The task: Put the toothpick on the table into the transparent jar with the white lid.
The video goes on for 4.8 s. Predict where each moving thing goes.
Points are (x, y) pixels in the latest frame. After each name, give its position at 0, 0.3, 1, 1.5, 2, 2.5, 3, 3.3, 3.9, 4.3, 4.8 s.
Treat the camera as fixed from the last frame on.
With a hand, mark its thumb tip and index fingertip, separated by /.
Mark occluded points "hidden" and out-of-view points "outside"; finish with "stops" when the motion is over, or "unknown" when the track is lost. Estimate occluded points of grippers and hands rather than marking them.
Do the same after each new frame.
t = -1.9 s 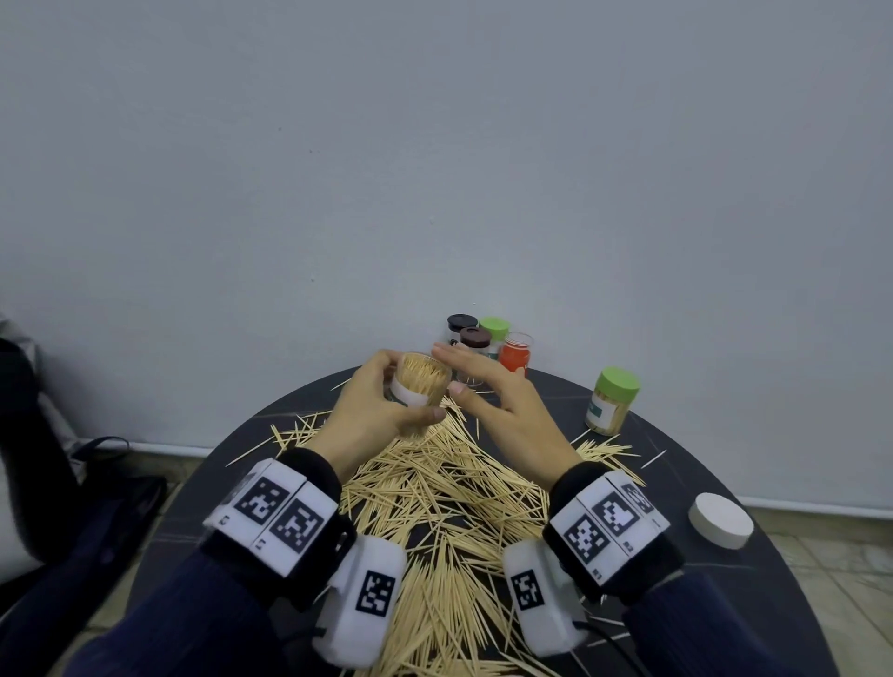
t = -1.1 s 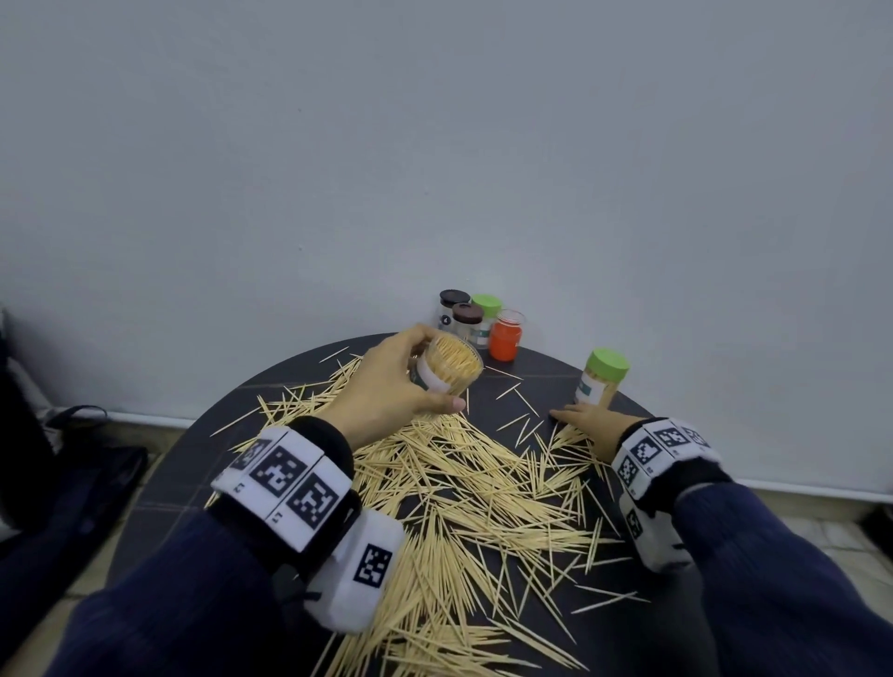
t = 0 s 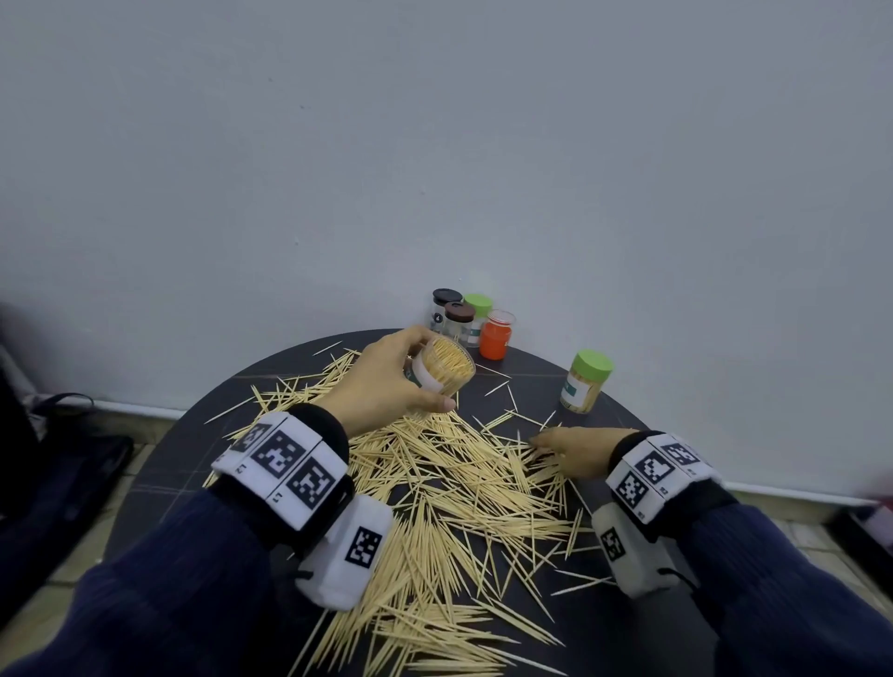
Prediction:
transparent toothpick jar with white label: (441, 366) (439, 366) (438, 368) (437, 370) (438, 376) (439, 383) (458, 410) (451, 408) (444, 395) (439, 393) (451, 405)
bunch of toothpicks: hidden hidden hidden (484, 472) (472, 427) (494, 371) (500, 326) (483, 340) (475, 340) (463, 346) (471, 373)
left hand: (459, 400)/(450, 345) (457, 401)/(448, 345) (457, 402)/(447, 348) (454, 404)/(447, 349) (456, 409)/(449, 356) (470, 407)/(448, 353) (472, 435)/(471, 385) (473, 424)/(465, 362) (469, 405)/(471, 332) (468, 398)/(464, 340) (474, 414)/(474, 370)
right hand: (559, 455)/(529, 435) (507, 500)/(509, 434) (463, 490)/(479, 464) (461, 463)/(476, 478) (478, 432)/(470, 444) (475, 367)/(472, 373) (491, 308)/(487, 306) (475, 315)/(466, 313) (465, 327)/(447, 317) (455, 331)/(436, 331) (491, 305)/(467, 312)

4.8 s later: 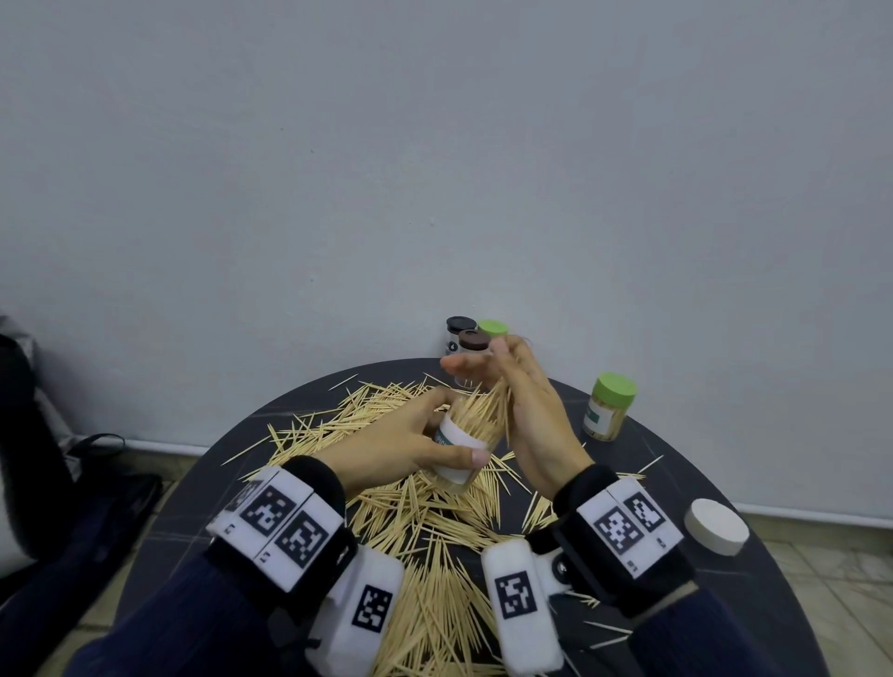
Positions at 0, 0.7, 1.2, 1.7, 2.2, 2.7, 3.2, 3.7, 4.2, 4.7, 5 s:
transparent toothpick jar with white label: (462, 442) (456, 429) (444, 416) (431, 401) (441, 417) (438, 421) (436, 429) (437, 429) (412, 420) (404, 416) (406, 417)
bunch of toothpicks: (481, 408) (467, 388) (448, 383) hidden hidden hidden hidden hidden hidden hidden hidden
left hand: (487, 452)/(485, 404) (482, 428)/(474, 391) (471, 409)/(458, 378) (457, 406)/(441, 367) (452, 458)/(462, 392) (451, 461)/(461, 397) (448, 473)/(464, 406) (442, 470)/(449, 401) (418, 463)/(427, 395) (406, 459)/(416, 388) (408, 460)/(418, 390)
right hand: (499, 336)/(475, 345) (479, 361)/(454, 337) (469, 366)/(431, 359) (466, 366)/(437, 358) (444, 402)/(450, 394) (442, 406)/(426, 400) (441, 428)/(419, 428) (462, 416)/(435, 403) (461, 489)/(502, 451) (441, 499)/(462, 473) (454, 485)/(469, 474)

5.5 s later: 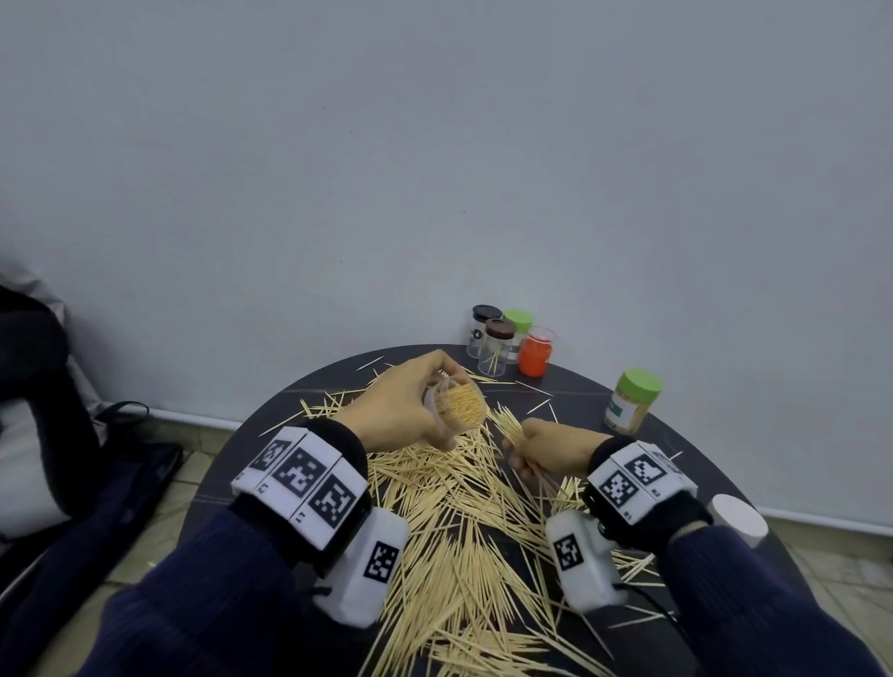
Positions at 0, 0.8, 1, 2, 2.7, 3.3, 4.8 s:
transparent toothpick jar with white label: (456, 406) (484, 422) (485, 428) (488, 423) (483, 414) (481, 416) (442, 392)
bunch of toothpicks: (511, 430) (564, 354) (571, 338) (533, 364) (517, 372) (495, 387) hidden
left hand: (459, 446)/(470, 381) (516, 444)/(490, 409) (499, 452)/(486, 407) (518, 443)/(505, 381) (515, 426)/(498, 374) (514, 423)/(500, 373) (473, 397)/(442, 366)
right hand: (522, 447)/(507, 456) (547, 359)/(541, 357) (554, 332)/(549, 329) (515, 361)/(499, 359) (495, 366)/(476, 360) (507, 360)/(484, 354) (480, 388)/(468, 368)

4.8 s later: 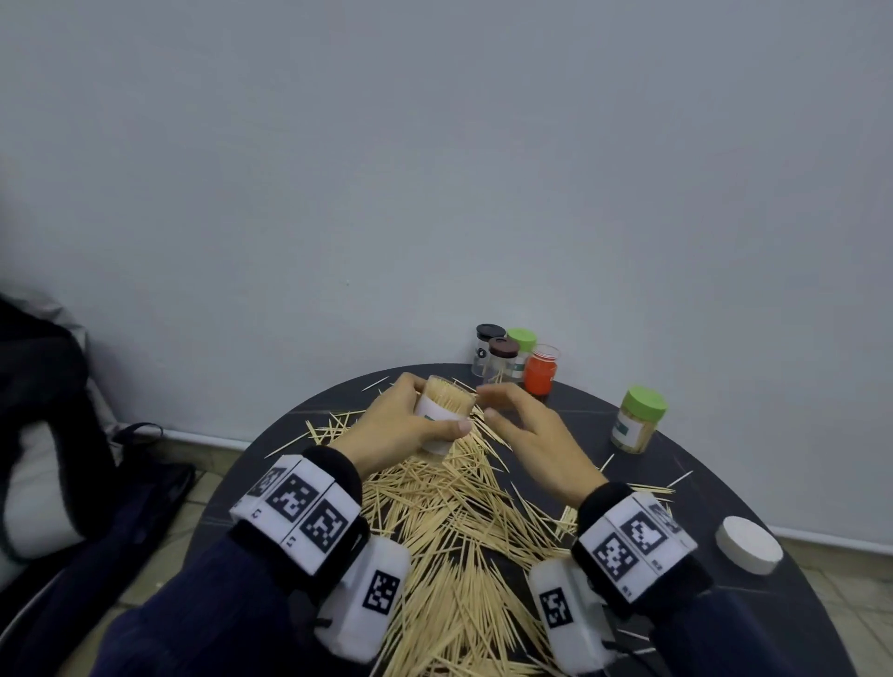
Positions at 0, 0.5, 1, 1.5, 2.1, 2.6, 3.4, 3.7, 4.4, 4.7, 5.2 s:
transparent toothpick jar with white label: (442, 413) (395, 401) (403, 409) (413, 413) (441, 429) (488, 462) (496, 450) (495, 450) (491, 451) (479, 441) (471, 436)
bunch of toothpicks: hidden hidden hidden hidden (509, 440) (565, 396) (530, 389) (524, 395) (509, 410) hidden hidden
left hand: (473, 418)/(442, 386) (423, 408)/(397, 373) (429, 418)/(405, 381) (439, 423)/(412, 386) (441, 473)/(444, 406) (504, 495)/(497, 436) (522, 462)/(510, 409) (521, 465)/(515, 402) (518, 456)/(505, 423) (506, 438)/(493, 416) (499, 432)/(483, 407)
right hand: (481, 408)/(468, 389) (429, 480)/(451, 443) (459, 471)/(476, 466) (483, 459)/(491, 444) (516, 448)/(497, 446) (550, 390)/(553, 375) (516, 386)/(503, 381) (511, 381)/(494, 379) (514, 388)/(489, 386) (503, 395)/(476, 380) (497, 399)/(471, 385)

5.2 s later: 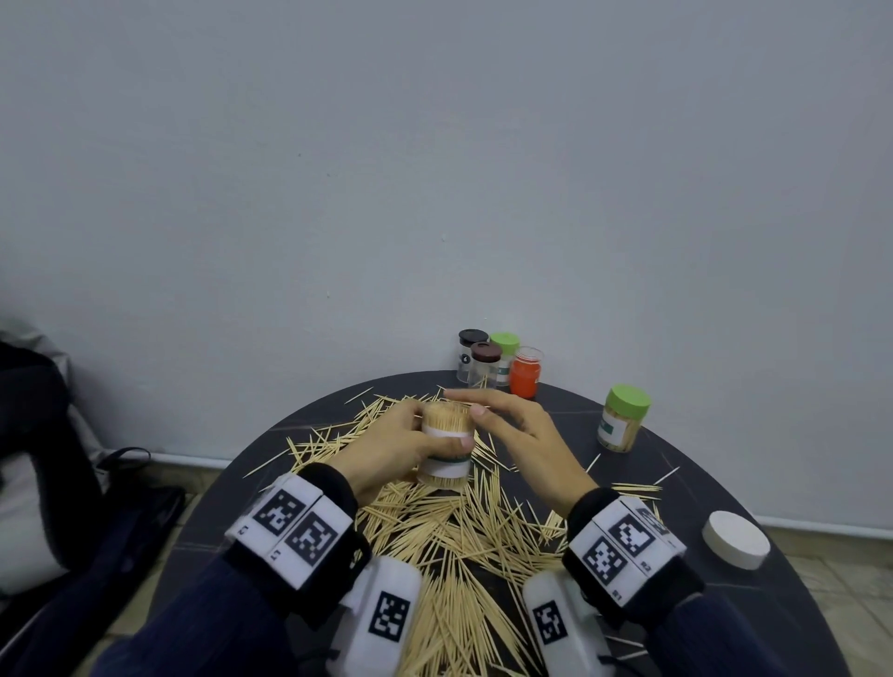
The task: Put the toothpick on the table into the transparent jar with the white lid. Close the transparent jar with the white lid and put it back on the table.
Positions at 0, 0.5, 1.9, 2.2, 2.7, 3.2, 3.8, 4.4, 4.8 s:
transparent toothpick jar with white label: (445, 444) (478, 435) (754, 481) (669, 455) (574, 449) (553, 468) (560, 451) (606, 410) (600, 411)
white lid: (735, 539) (735, 539) (713, 458) (663, 407) (574, 410) (553, 431) (560, 420) (592, 384) (587, 387)
left hand: (473, 439)/(457, 414) (492, 468)/(477, 408) (688, 485)/(668, 432) (624, 454)/(607, 412) (558, 451)/(547, 411) (545, 466)/(533, 432) (550, 458)/(530, 411) (590, 425)/(563, 376) (595, 425)/(564, 396)
right hand: (468, 405)/(442, 393) (511, 400)/(486, 389) (677, 462)/(676, 431) (633, 405)/(617, 380) (542, 411)/(532, 378) (527, 431)/(510, 399) (535, 414)/(526, 393) (633, 449)/(622, 426) (631, 449)/(620, 429)

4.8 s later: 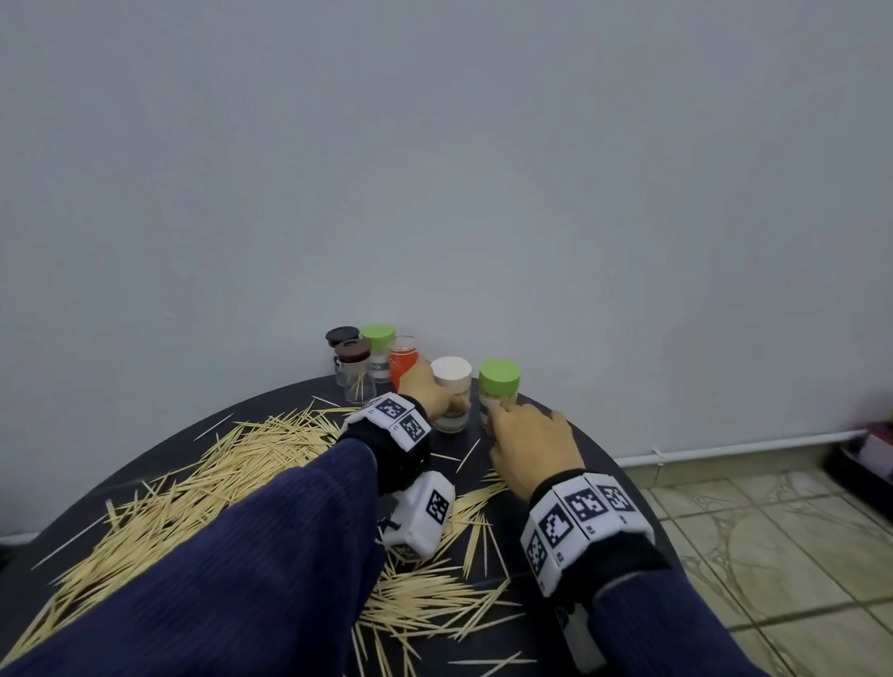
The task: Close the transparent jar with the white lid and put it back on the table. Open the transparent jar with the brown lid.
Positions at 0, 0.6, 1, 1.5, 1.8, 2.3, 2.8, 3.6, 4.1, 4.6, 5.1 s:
small clear jar for brown lid: (357, 378) (357, 378) (357, 378) (363, 382) (355, 373) (327, 369) (301, 443) (312, 462) (342, 475) (342, 488) (353, 487)
brown lid: (353, 349) (353, 349) (353, 348) (360, 350) (358, 340) (339, 325) (328, 433) (343, 453) (376, 458) (402, 445) (567, 514)
left hand: (472, 408)/(443, 382) (380, 389)/(385, 368) (362, 362)/(341, 331) (371, 364)/(345, 338) (372, 357)/(348, 327) (359, 350)/(342, 299) (357, 455)/(340, 406) (367, 480)/(359, 424) (398, 493)/(385, 438) (392, 506)/(375, 441) (401, 496)/(388, 429)
right hand: (496, 431)/(487, 410) (494, 439)/(489, 420) (489, 436)/(484, 418) (487, 441)/(482, 422) (490, 440)/(482, 424) (472, 435)/(465, 421) (346, 411)/(356, 401) (336, 443)/(338, 422) (368, 464)/(367, 432) (392, 461)/(386, 405) (581, 549)/(543, 495)

